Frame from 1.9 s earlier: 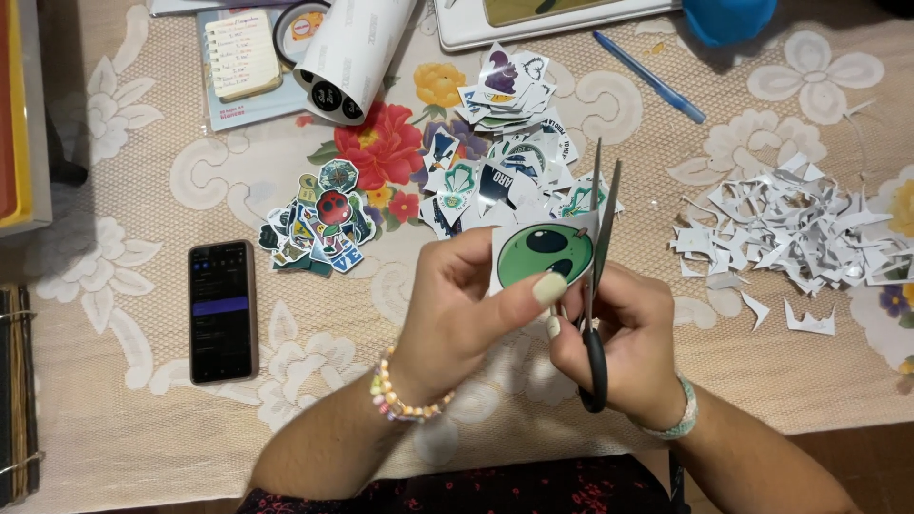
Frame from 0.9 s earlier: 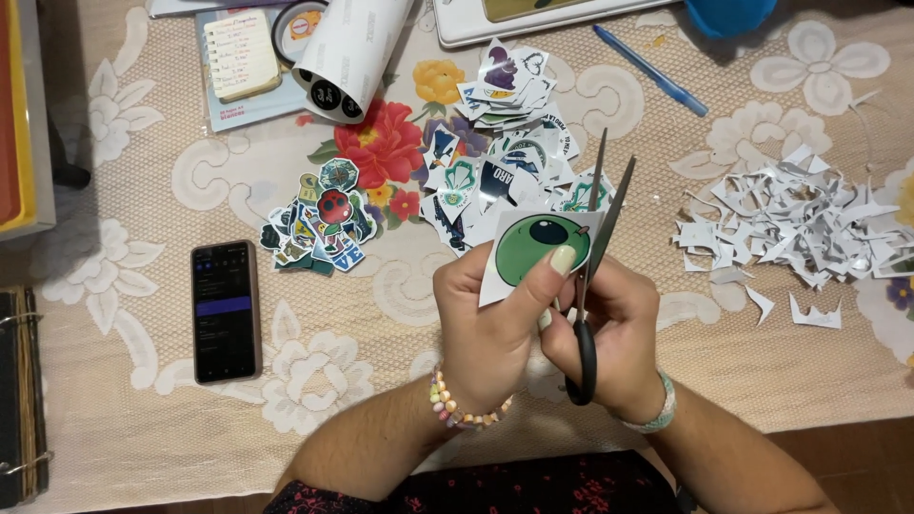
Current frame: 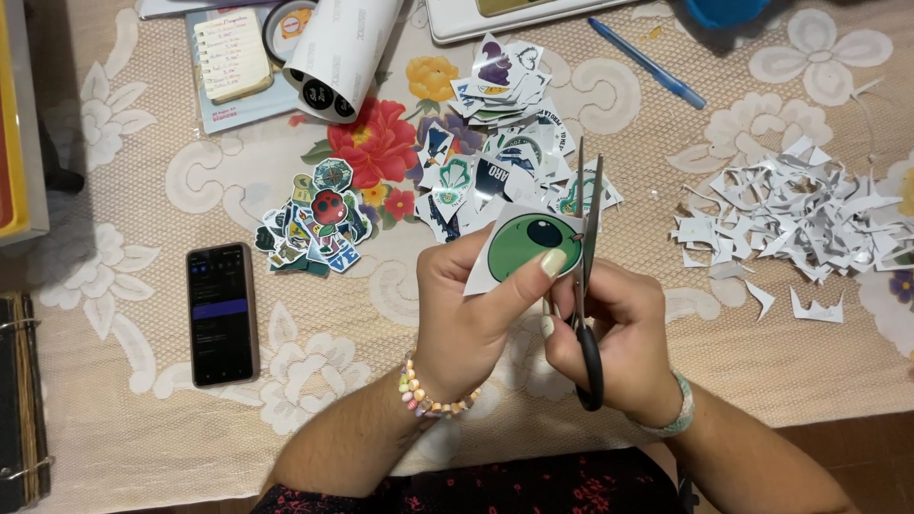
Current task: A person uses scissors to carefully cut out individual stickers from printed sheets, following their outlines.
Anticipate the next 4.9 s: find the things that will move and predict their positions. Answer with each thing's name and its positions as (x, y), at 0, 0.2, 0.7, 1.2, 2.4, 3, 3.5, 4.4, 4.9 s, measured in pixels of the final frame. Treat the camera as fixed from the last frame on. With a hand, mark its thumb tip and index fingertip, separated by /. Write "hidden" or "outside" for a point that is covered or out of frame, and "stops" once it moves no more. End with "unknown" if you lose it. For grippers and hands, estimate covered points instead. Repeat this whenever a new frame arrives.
black-handled scissors: (583, 290) (584, 291) (584, 288) (587, 287) (585, 288) (592, 291) (591, 287) (595, 298) (600, 302)
green alien sticker: (534, 248) (536, 251) (536, 253) (540, 258) (534, 226) (547, 240) (545, 239) (550, 262) (553, 265)
left hand: (567, 253)/(557, 304) (568, 261)/(559, 303) (566, 263)/(559, 297) (567, 266)/(560, 302) (540, 242)/(542, 218) (560, 254)/(563, 231) (558, 256)/(560, 237) (570, 253)/(568, 279) (575, 254)/(572, 281)
right hand: (552, 323)/(572, 326) (555, 323)/(576, 326) (557, 323)/(575, 320) (557, 319)/(574, 321) (558, 331)/(578, 337) (553, 329)/(582, 336) (557, 329)/(579, 335) (566, 332)/(589, 344) (570, 338)/(592, 350)

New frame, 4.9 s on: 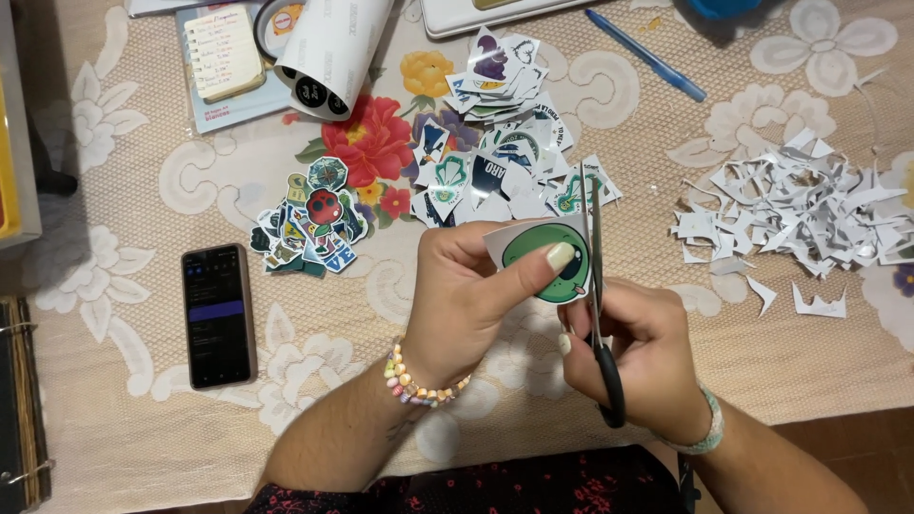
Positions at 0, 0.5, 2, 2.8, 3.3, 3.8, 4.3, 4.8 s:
black-handled scissors: (596, 300) (642, 319) (626, 306) (582, 308) (583, 312) (584, 305) (575, 309) (578, 311)
green alien sticker: (546, 263) (597, 276) (595, 272) (525, 287) (519, 285) (530, 270) (518, 276) (518, 275)
left hand: (568, 252)/(566, 279) (614, 274)/(597, 281) (616, 259)/(607, 300) (549, 274)/(540, 303) (547, 276)/(540, 301) (557, 278)/(540, 300) (554, 273)/(541, 332) (554, 275)/(546, 327)
right hand: (565, 336)/(588, 349) (614, 356)/(633, 365) (584, 337)/(609, 352) (541, 337)/(575, 357) (562, 355)/(574, 359) (550, 345)/(575, 356) (535, 334)/(568, 353) (547, 343)/(569, 356)

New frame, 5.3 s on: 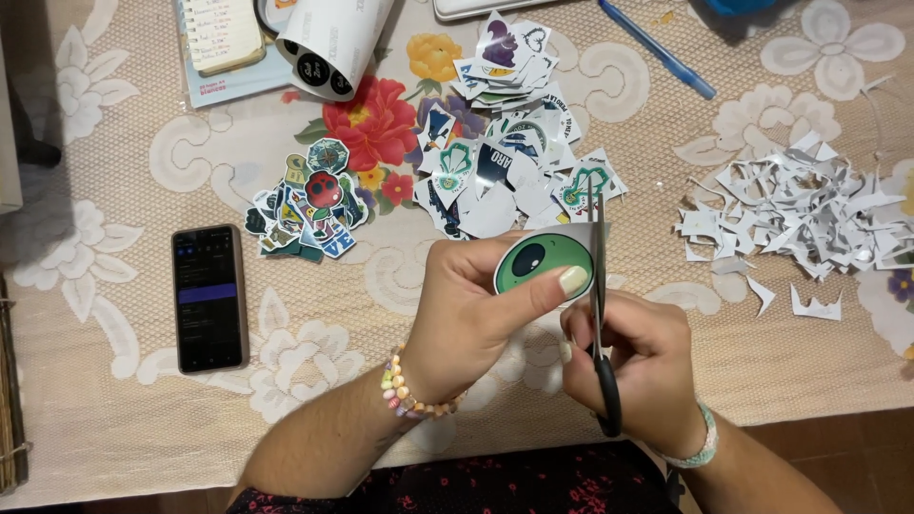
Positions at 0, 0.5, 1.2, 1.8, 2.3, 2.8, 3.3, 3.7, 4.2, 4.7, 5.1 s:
left hand: (580, 273)/(567, 309) (591, 266)/(572, 329) (581, 272)/(571, 293) (577, 263)/(542, 296) (581, 261)/(566, 320) (588, 263)/(567, 316) (579, 273)/(577, 267) (579, 276)/(557, 293) (579, 276)/(570, 313) (573, 277)/(569, 288) (572, 283)/(569, 277)
right hand: (570, 349)/(588, 357) (557, 334)/(588, 349) (576, 345)/(595, 356) (562, 340)/(586, 354) (546, 329)/(577, 346) (557, 336)/(582, 347) (561, 341)/(588, 355) (562, 347)/(589, 358) (555, 339)/(585, 353) (570, 349)/(588, 360) (572, 358)/(593, 369)

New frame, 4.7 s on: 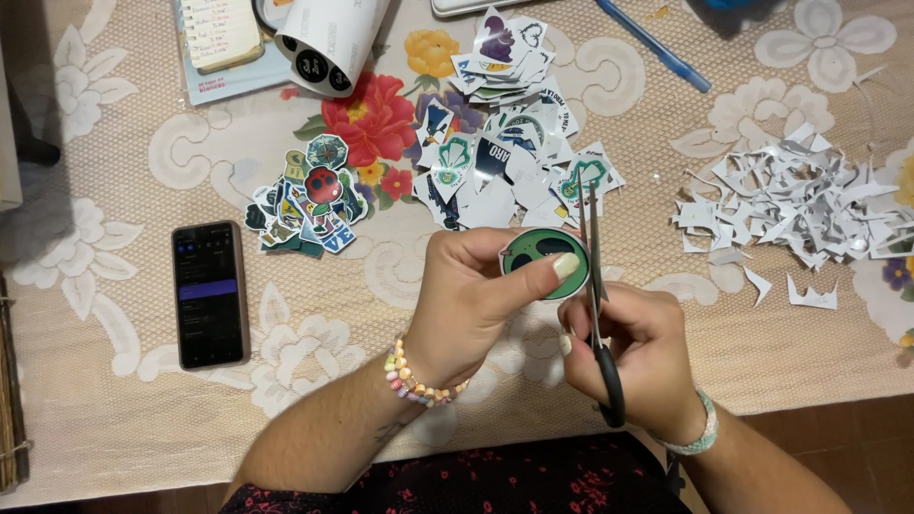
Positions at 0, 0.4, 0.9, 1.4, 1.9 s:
left hand: (572, 265)/(568, 275) (571, 271)/(568, 265) (564, 273)/(574, 255) (560, 277)/(551, 281) (555, 280)/(571, 266)
right hand: (569, 338)/(588, 348) (572, 346)/(593, 357) (576, 354)/(590, 363) (571, 356)/(587, 366) (573, 361)/(590, 372)

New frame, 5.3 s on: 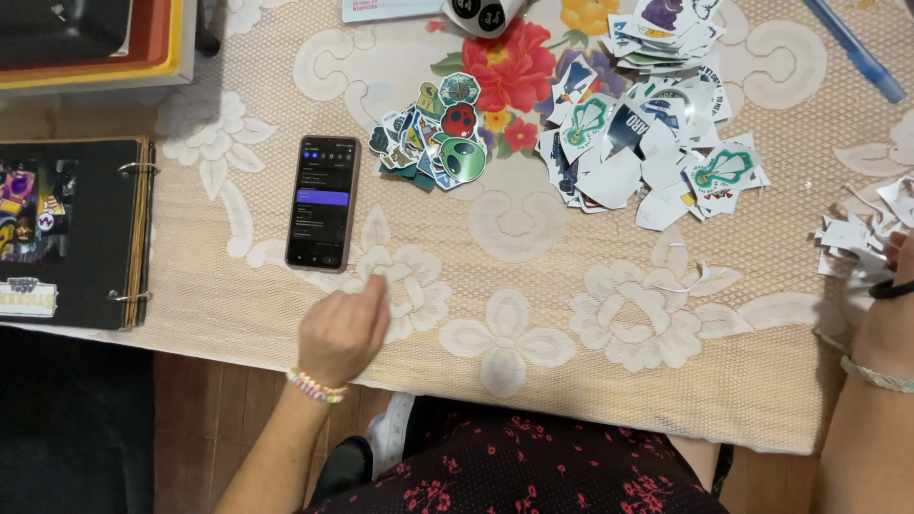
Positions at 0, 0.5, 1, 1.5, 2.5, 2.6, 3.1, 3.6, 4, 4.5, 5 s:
black-handled scissors: (894, 288) (865, 141) outside (905, 126) (820, 161) (758, 187) (707, 212) (715, 206) (705, 206) (710, 206) (732, 208)
basketball hoop sticker: hidden hidden hidden hidden (637, 207) (637, 211) (635, 213) (637, 223) (632, 223) (629, 223) (626, 232)
left hand: (387, 289)/(384, 275) (607, 160)/(614, 166) (651, 165)/(665, 131) (647, 178)/(649, 138) (625, 205)/(638, 213) (629, 213)/(634, 217) (614, 224)/(637, 229) (622, 249)/(652, 240) (635, 245)/(634, 194) (612, 227)/(617, 209) (632, 245)/(625, 234)
right hand: (911, 246)/(894, 238) (760, 151)/(807, 138) (820, 149)/outside (820, 153)/(904, 125) (754, 182)/(799, 151) (708, 220)/(727, 192) (648, 242)/(678, 229) (654, 234)/(679, 223) (662, 228)/(674, 220) (654, 229)/(677, 218) (671, 221)/(694, 213)

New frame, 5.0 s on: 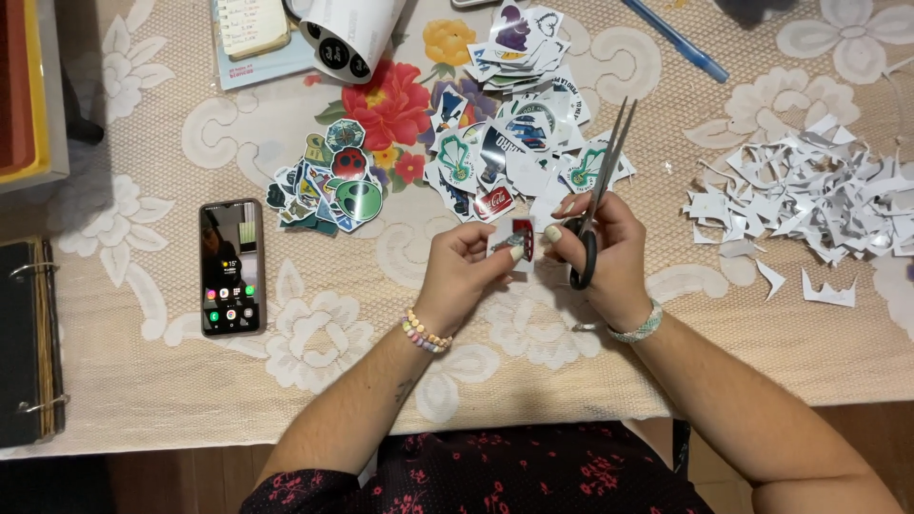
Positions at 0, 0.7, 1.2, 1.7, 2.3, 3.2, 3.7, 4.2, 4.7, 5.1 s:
black-handled scissors: (594, 204) (555, 263) (556, 258) (555, 259) (559, 259) (555, 257) (577, 272) (561, 284) stops
basketball hoop sticker: (513, 243) (516, 202) (517, 202) (516, 203) (523, 218) (521, 216) (523, 237) (529, 257) stops
left hand: (520, 254)/(513, 245) (528, 214)/(500, 245) (531, 215)/(505, 247) (531, 213)/(499, 244) (534, 227)/(518, 241) (524, 230)/(515, 232) (533, 238)/(535, 226) (542, 238)/(536, 247) stops
right hand: (546, 226)/(567, 214) (518, 310)/(539, 291) (521, 294)/(543, 291) (522, 287)/(542, 293) (524, 290)/(543, 296) (530, 291)/(544, 296) (536, 288)/(555, 297) (531, 305)/(550, 315) (534, 301)/(556, 314) (535, 298)/(555, 313)

